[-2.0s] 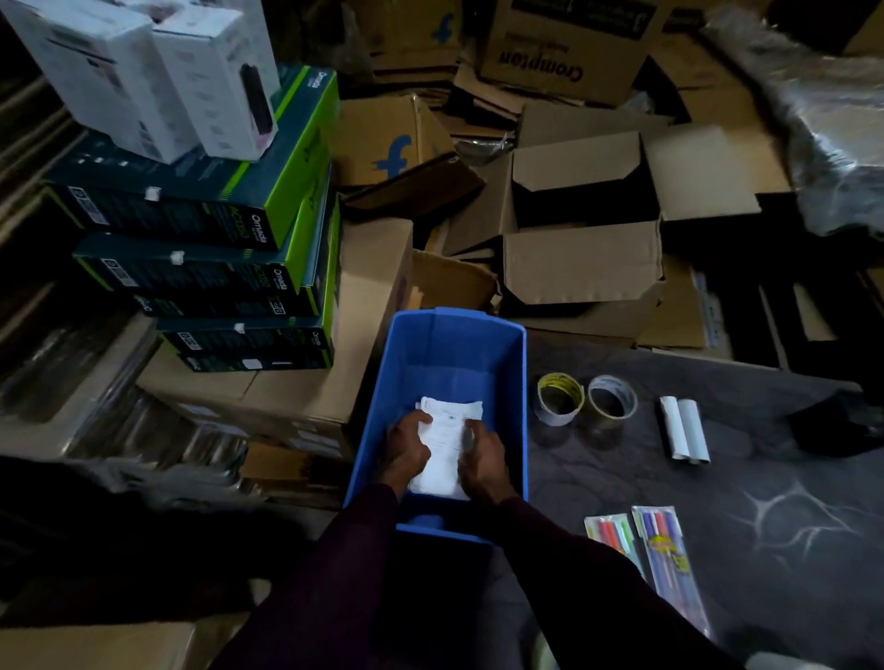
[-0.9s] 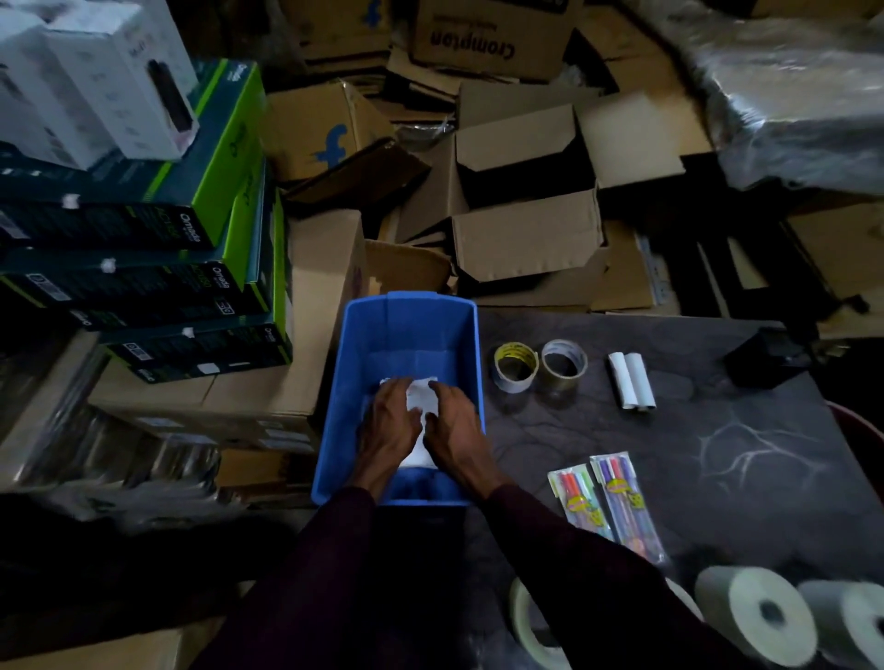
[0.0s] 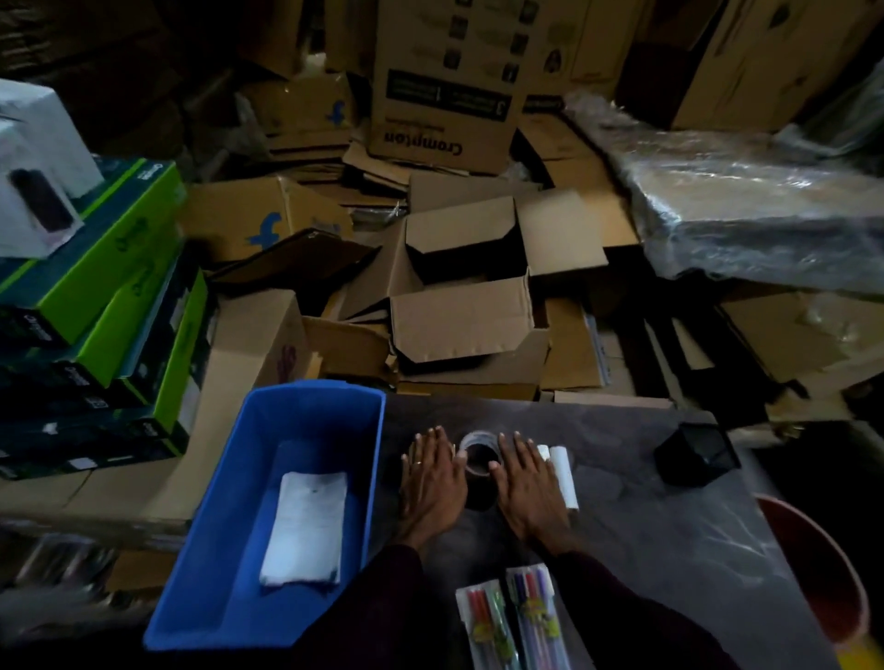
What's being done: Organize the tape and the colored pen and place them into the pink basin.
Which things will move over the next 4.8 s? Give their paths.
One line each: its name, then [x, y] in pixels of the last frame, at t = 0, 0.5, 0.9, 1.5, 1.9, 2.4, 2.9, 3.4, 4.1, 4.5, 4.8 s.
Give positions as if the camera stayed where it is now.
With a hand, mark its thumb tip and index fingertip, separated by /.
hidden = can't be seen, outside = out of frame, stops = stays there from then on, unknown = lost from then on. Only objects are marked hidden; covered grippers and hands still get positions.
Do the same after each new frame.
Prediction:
thin yellow-core tape roll: [432, 454] [434, 448] [432, 454] [437, 451] [440, 470] outside outside outside outside stops
thin white-core tape roll: [479, 453] [474, 452] [491, 455] [501, 451] [520, 469] outside outside outside outside stops
left hand: [457, 453]/[436, 425] [451, 452]/[440, 428] [448, 456]/[437, 440] [453, 449]/[444, 438] [462, 474]/[454, 450] outside outside outside outside outside outside
right hand: [502, 465]/[508, 431] [480, 446]/[481, 421] [494, 447]/[495, 431] [510, 441]/[507, 432] [535, 461]/[528, 442] outside/[403, 646] outside outside outside outside outside

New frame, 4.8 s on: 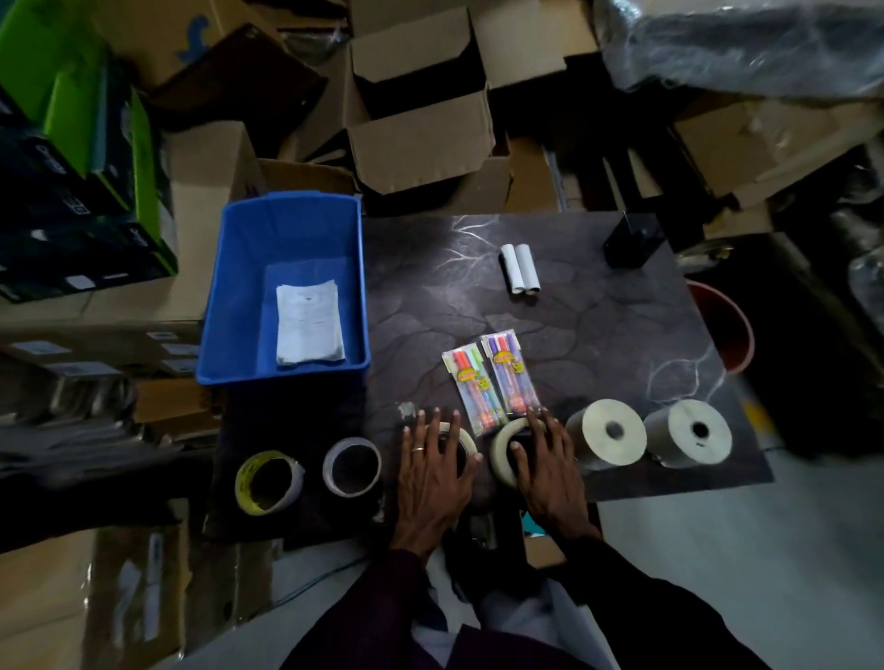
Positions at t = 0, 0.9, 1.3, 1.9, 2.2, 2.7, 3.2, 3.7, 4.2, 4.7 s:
clear packing tape roll: [450, 450] [448, 455] [448, 455] [450, 431] [460, 387] [444, 263] [416, 252] [401, 258] [396, 261] [403, 265]
clear packing tape roll: [519, 452] [519, 457] [518, 454] [521, 451] [527, 439] [536, 308] [495, 260] [472, 250] [468, 261] [462, 266]
left hand: [474, 459]/[453, 421] [482, 468]/[458, 430] [482, 470]/[458, 435] [483, 443]/[458, 395] [495, 399]/[469, 343] [478, 267]/[451, 223] [448, 242]/[420, 218] [429, 252]/[404, 226] [421, 245]/[403, 229] [418, 249]/[402, 229]
right hand: [520, 445]/[531, 416] [514, 447]/[525, 418] [499, 443]/[522, 420] [493, 446]/[522, 418] [506, 430]/[527, 410] [518, 303]/[530, 275] [472, 248]/[480, 229] [451, 242]/[457, 219] [455, 241]/[458, 226] [454, 244]/[464, 223]

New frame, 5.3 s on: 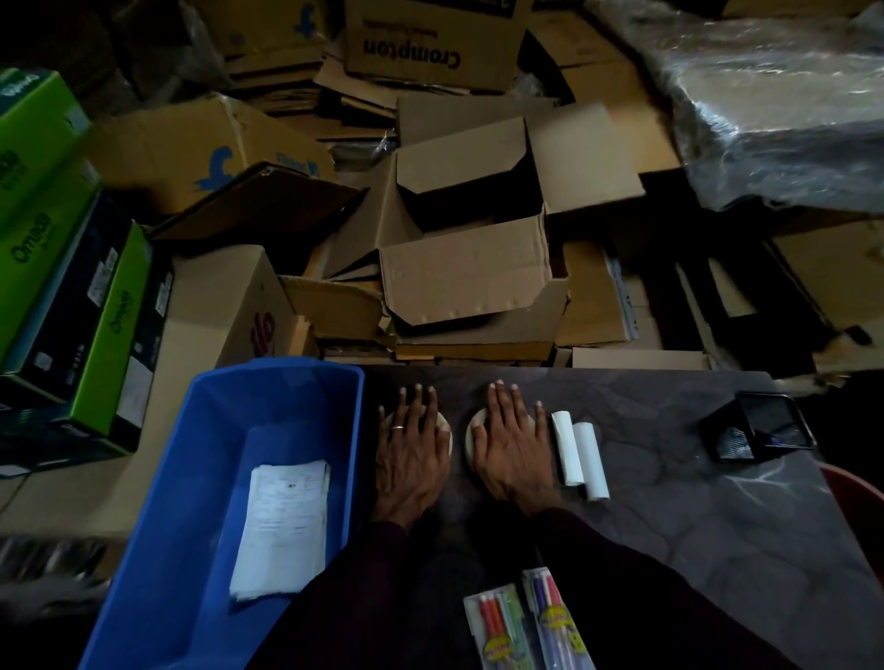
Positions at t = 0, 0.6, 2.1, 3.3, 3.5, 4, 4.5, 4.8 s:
slim white paper roll: [568, 448] [568, 448] [571, 450] outside outside outside outside outside
slim white paper roll: [591, 460] [591, 460] [598, 461] outside stops
left hand: [441, 428]/[426, 394] [448, 426]/[431, 389] [582, 460]/[577, 458] outside outside outside outside outside
right hand: [480, 422]/[494, 385] [496, 418]/[505, 385] [603, 463]/[599, 466] outside outside outside outside outside

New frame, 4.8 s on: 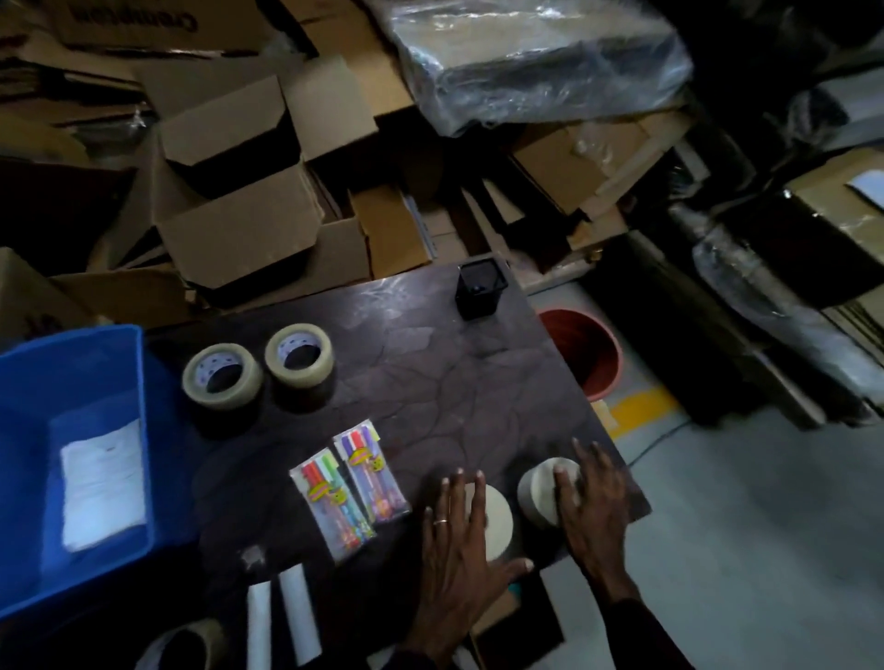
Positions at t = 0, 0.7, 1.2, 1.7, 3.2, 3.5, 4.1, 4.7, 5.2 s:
large white label roll: [482, 522] [476, 515] [460, 469] [418, 409] [362, 323] stops
large white label roll with black mark: [552, 493] [550, 489] [550, 487] [529, 451] [423, 320] [421, 320] [417, 318] [410, 315] [410, 318]
left hand: [536, 565]/[478, 477] [520, 547]/[482, 482] [505, 488]/[464, 425] [453, 419]/[416, 368] [389, 330]/[362, 292] [375, 316]/[359, 296] [366, 316]/[354, 300] stops
right hand: [564, 469]/[576, 448] [532, 471]/[552, 462] [528, 476]/[551, 459] [523, 439]/[535, 423] [409, 301]/[412, 296] [410, 300]/[411, 296] [405, 299]/[406, 294] [396, 297]/[398, 293] [395, 297]/[398, 290]

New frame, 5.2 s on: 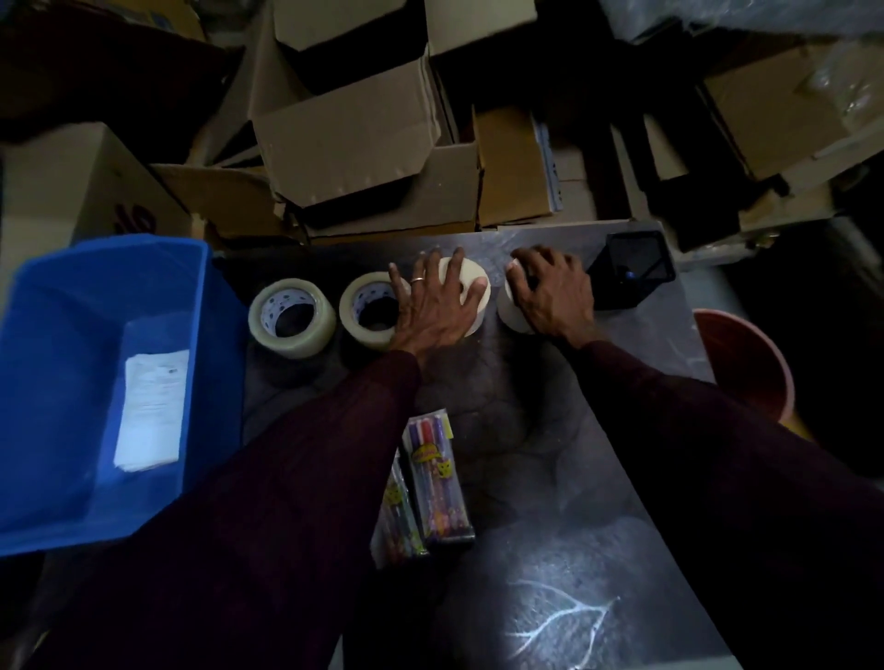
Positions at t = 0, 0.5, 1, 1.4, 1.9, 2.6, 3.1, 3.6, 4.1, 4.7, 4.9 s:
pack of purple and red pens: [439, 475] [439, 475] [431, 484] [430, 515] [411, 544] [379, 563] [351, 598] [330, 612] [342, 621] [302, 516] [356, 541]
left hand: [476, 285]/[456, 249] [369, 444]/[361, 432] [392, 543]/[386, 518] [436, 513]/[440, 513] [456, 526]/[452, 505] [431, 523]/[428, 478] [425, 556]/[413, 507] [409, 544]/[399, 489] [415, 561]/[410, 499] [361, 482]/[356, 429] [405, 504]/[402, 460]
right hand: [514, 265]/[518, 253] [464, 458]/[469, 469] [451, 508]/[456, 526] [463, 541]/[472, 545] [483, 597]/[498, 592] [489, 659]/[508, 657] [436, 645]/[499, 642] outside outside outside outside

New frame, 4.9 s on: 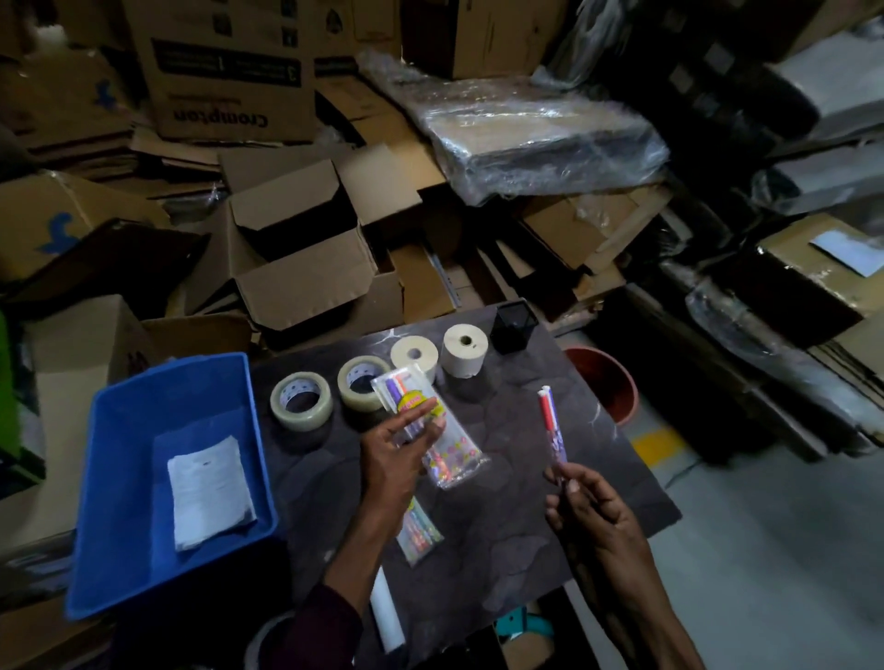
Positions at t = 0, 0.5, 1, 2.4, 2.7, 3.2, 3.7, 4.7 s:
pack of purple and red pens: [430, 426] [490, 370] [480, 345] [470, 355] [472, 338] [469, 349] [467, 354] [465, 356]
pair of red and purple pens: [554, 431] [579, 333] [533, 274] [514, 314] stops
left hand: [440, 425]/[433, 405] [499, 370]/[498, 347] [491, 346]/[482, 329] [477, 354]/[469, 341] [477, 332]/[467, 325] [471, 344]/[465, 328] [476, 350]/[466, 334] [471, 352]/[463, 334]
right hand: [563, 495]/[556, 478] [573, 364]/[565, 349] [527, 302]/[524, 285] [534, 335]/[535, 327] [497, 392]/[488, 386] [510, 400]/[504, 376] [477, 399]/[485, 382] [480, 421]/[470, 414]

